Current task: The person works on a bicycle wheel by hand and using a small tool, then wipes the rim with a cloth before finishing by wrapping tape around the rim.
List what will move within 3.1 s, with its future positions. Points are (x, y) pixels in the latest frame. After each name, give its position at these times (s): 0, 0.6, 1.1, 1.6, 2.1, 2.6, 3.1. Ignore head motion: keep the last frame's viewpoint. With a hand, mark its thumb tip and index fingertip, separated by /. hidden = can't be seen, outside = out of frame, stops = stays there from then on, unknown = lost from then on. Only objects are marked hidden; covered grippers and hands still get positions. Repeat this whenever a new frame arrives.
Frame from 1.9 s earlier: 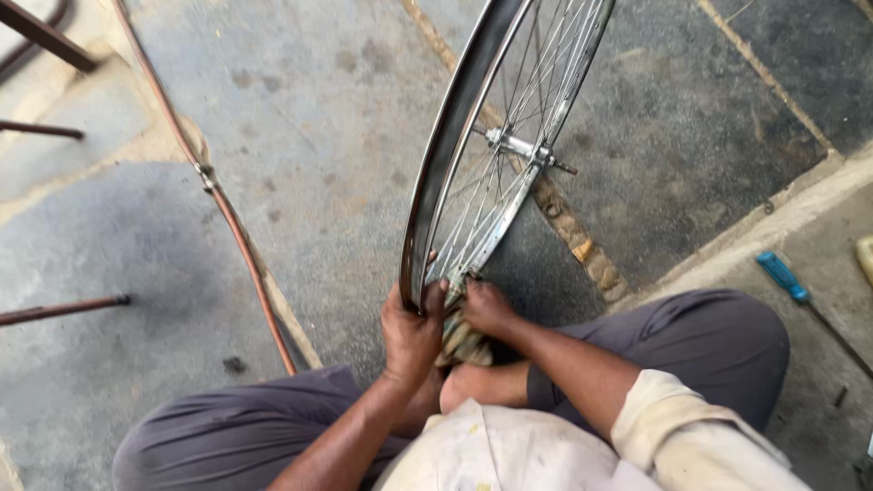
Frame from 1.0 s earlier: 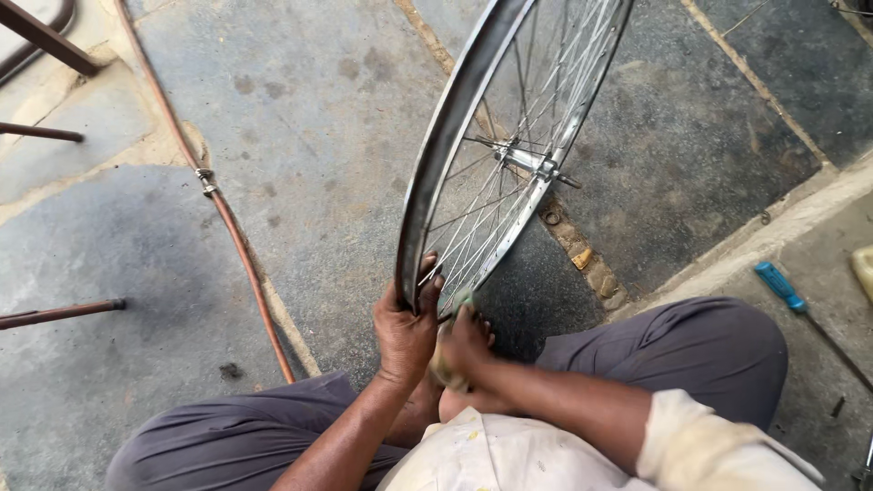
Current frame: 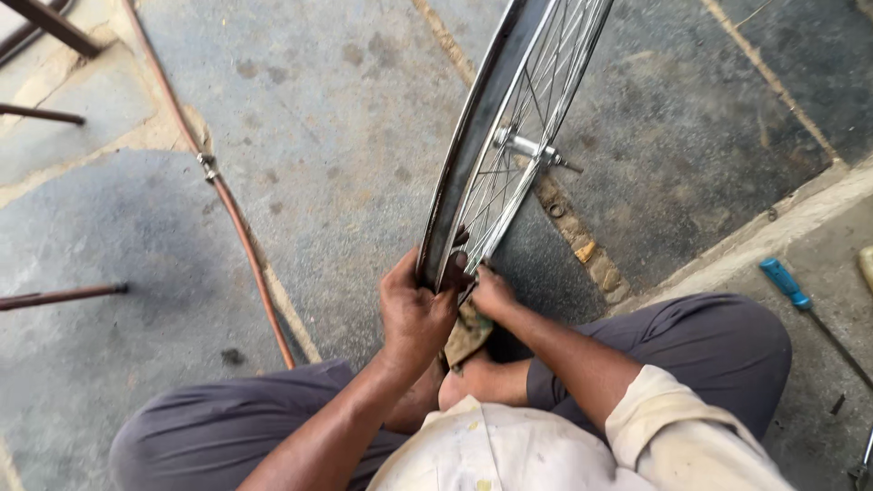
silver spoked bicycle wheel with black rim strip: (522, 145) (526, 145) (540, 150) (522, 147) (538, 137) (563, 130) (599, 94)
green and brown cloth rag: (467, 331) (463, 333) (478, 295) (448, 346) (502, 330) (806, 374) (755, 385)
left hand: (459, 261)/(457, 244) (459, 279)/(451, 280) (484, 276)/(441, 219) (458, 265)/(446, 272) (454, 267)/(433, 222) (597, 123)/(550, 99) (581, 202)/(572, 106)
right hand: (459, 305)/(469, 284) (452, 292)/(456, 277) (453, 285)/(464, 267) (442, 300)/(458, 272) (546, 292)/(536, 269) (849, 363)/(863, 379) (820, 385)/(838, 412)

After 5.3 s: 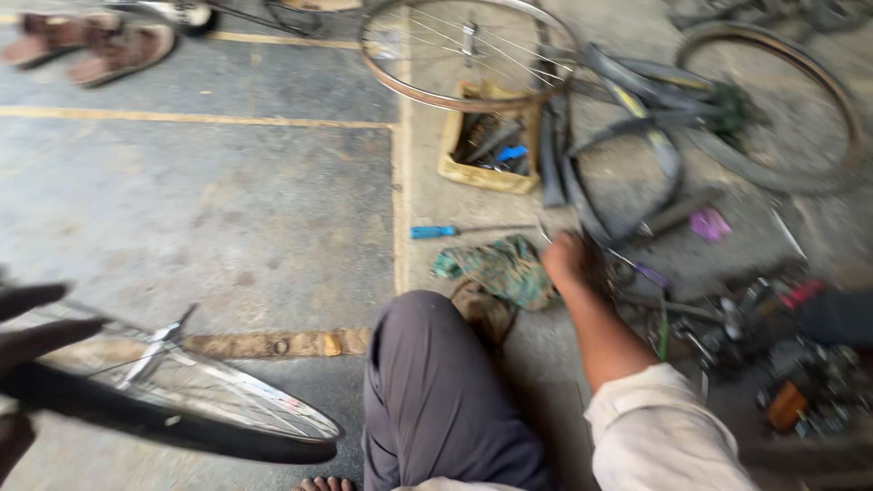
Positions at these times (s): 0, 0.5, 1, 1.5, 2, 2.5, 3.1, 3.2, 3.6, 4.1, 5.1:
silver spoked bicycle wheel with black rim strip: hidden (163, 357) (160, 343) (165, 343) (155, 352) (158, 352) (116, 431) (118, 447) (164, 451) (74, 448) (64, 438)
small metal tire lever: (550, 239) (550, 187) (230, 333) (304, 303) (240, 356) (227, 245) (277, 251) (246, 298) outside outside (118, 465)
right hand: (544, 236)/(548, 231) (544, 210)/(545, 205) (324, 294)/(268, 282) (377, 295)/(328, 279) (308, 323)/(297, 308) (293, 238)/(297, 226) (331, 246)/(321, 239) (310, 277)/(302, 276) (279, 433)/(242, 419) (264, 386)/(200, 374) (278, 370)/(226, 356)

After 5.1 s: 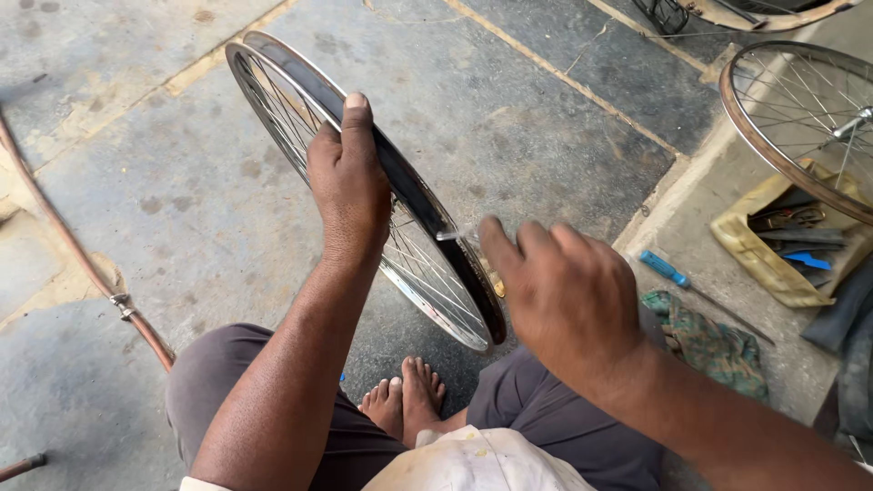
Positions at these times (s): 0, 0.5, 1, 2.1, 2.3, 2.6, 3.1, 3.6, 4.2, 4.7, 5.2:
silver spoked bicycle wheel with black rim strip: (368, 198) (369, 197) (370, 197) (364, 201) (363, 199) (358, 198) (353, 201) (354, 198) (354, 201) (393, 214) (342, 223)
small metal tire lever: (467, 235) (476, 247) (488, 253) (470, 275) (465, 274) (479, 311) (477, 318) (484, 342) (488, 332) (511, 258) (674, 350)
left hand: (354, 103)/(373, 148) (353, 98)/(373, 146) (355, 100)/(374, 147) (337, 100)/(354, 145) (339, 101)/(356, 145) (329, 96)/(348, 144) (316, 92)/(335, 136) (311, 87)/(327, 132) (316, 90)/(333, 135) (360, 92)/(380, 137) (290, 137)/(298, 127)
right hand: (521, 265)/(500, 226) (529, 274)/(501, 229) (535, 285)/(511, 243) (473, 283)/(486, 290) (465, 278)/(479, 288) (487, 316)/(505, 320) (482, 324)/(500, 336) (493, 349)/(509, 353) (497, 329)/(498, 337) (534, 286)/(537, 259) (675, 370)/(678, 376)

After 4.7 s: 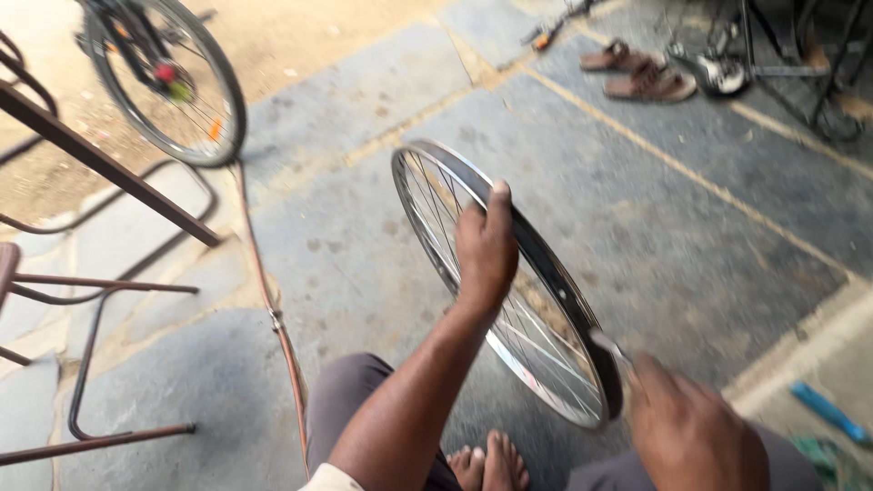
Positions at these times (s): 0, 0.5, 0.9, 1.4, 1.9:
silver spoked bicycle wheel with black rim strip: (505, 286) (455, 286) (456, 272) (547, 255) outside
small metal tire lever: (617, 353) outside hidden hidden hidden
left hand: (497, 183)/(505, 219) (430, 209)/(437, 202) (444, 224)/(445, 214) (478, 261)/(493, 237) outside
right hand: (640, 389)/(647, 361) outside outside outside outside

